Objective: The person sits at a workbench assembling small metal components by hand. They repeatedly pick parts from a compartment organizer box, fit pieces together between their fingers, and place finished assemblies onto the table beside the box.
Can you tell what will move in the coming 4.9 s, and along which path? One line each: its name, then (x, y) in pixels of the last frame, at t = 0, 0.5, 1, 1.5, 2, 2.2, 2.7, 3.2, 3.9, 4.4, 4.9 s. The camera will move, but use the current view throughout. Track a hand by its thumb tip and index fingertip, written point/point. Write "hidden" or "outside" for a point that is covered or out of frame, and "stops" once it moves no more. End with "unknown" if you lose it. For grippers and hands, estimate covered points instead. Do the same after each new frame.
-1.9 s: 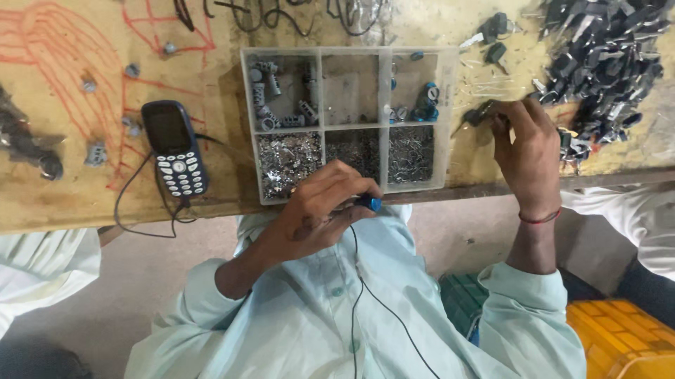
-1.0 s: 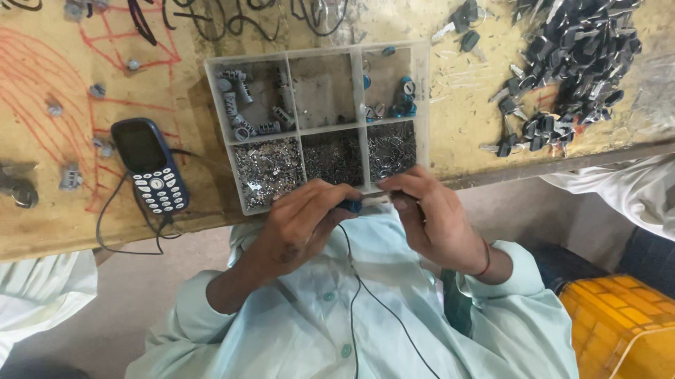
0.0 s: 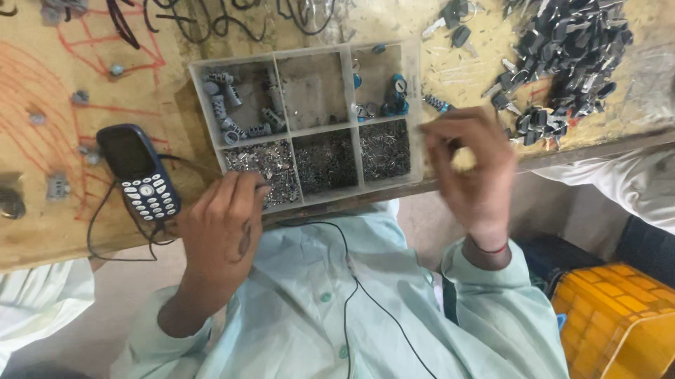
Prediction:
pair of black-headed keys: (427, 152) (448, 129) stops
left hand: (263, 192)/(257, 186) (276, 198)/(269, 190) (327, 183)/(325, 171) (329, 181)/(334, 168) (334, 194)/(328, 181) (318, 185)/(315, 176) (323, 186)/(319, 177) (330, 196)/(326, 186) (338, 196)/(348, 187) (341, 210)/(342, 196) (338, 208)/(341, 200)
right hand: (412, 129)/(409, 113) (338, 179)/(335, 165) (359, 162)/(360, 162) (353, 172)/(345, 174) (345, 187)/(350, 163) (352, 160)/(354, 153) (386, 163)/(396, 157) (382, 165)/(389, 160) (355, 191)/(364, 186) (363, 192)/(373, 183) (258, 95)/(267, 79)

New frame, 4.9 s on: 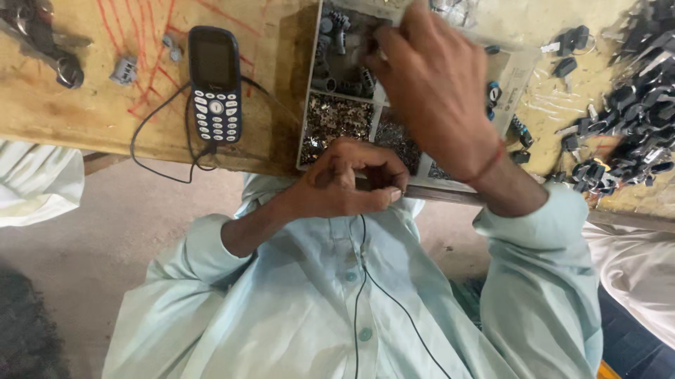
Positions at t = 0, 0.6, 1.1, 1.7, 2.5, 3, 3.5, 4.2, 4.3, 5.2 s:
gray slotted lock barrel: (366, 81) (430, 140) (420, 172) (418, 178) hidden hidden (426, 176) hidden hidden hidden
blue lock cap: hidden hidden hidden hidden hidden (484, 68) (433, 172) (384, 155) (399, 156) (422, 177)
left hand: (393, 196)/(397, 189) (398, 168)/(404, 165) (408, 178)/(397, 177) (418, 190)/(412, 177) (403, 179)/(412, 172) (402, 175)/(410, 168) (414, 194)/(412, 189) (375, 163)/(385, 141) (386, 162)/(397, 142) (415, 182)/(430, 163)
right hand: (366, 57)/(384, 43) (425, 145)/(436, 112) (431, 168)/(425, 153) (432, 185)/(427, 169) (467, 91)/(469, 78) (489, 75)/(497, 62) (447, 176)/(451, 169) (409, 169)/(417, 158) (402, 170)/(412, 161) (510, 162)/(535, 157)

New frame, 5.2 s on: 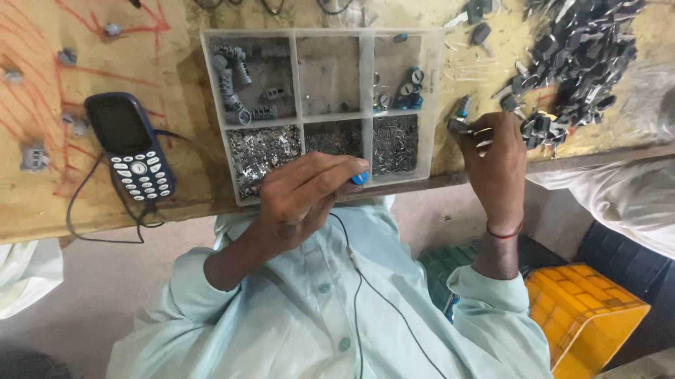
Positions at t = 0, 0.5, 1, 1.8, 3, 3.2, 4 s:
blue-capped lock cylinder: (463, 107) (379, 135) (409, 86) hidden hidden hidden hidden
pair of black-headed keys: (460, 126) (396, 156) (442, 83) hidden hidden hidden hidden
left hand: (357, 182)/(361, 163) (343, 186)/(353, 161) (325, 214)/(314, 206) (284, 185)/(283, 172) (313, 149)/(308, 142) (310, 141)/(306, 140) (356, 149)/(353, 138)
right hand: (458, 131)/(479, 120) (385, 165)/(422, 164) (393, 148)/(411, 92) (345, 156)/(342, 148) (373, 151)/(369, 148) (380, 148)/(379, 148) (379, 133)/(371, 133)

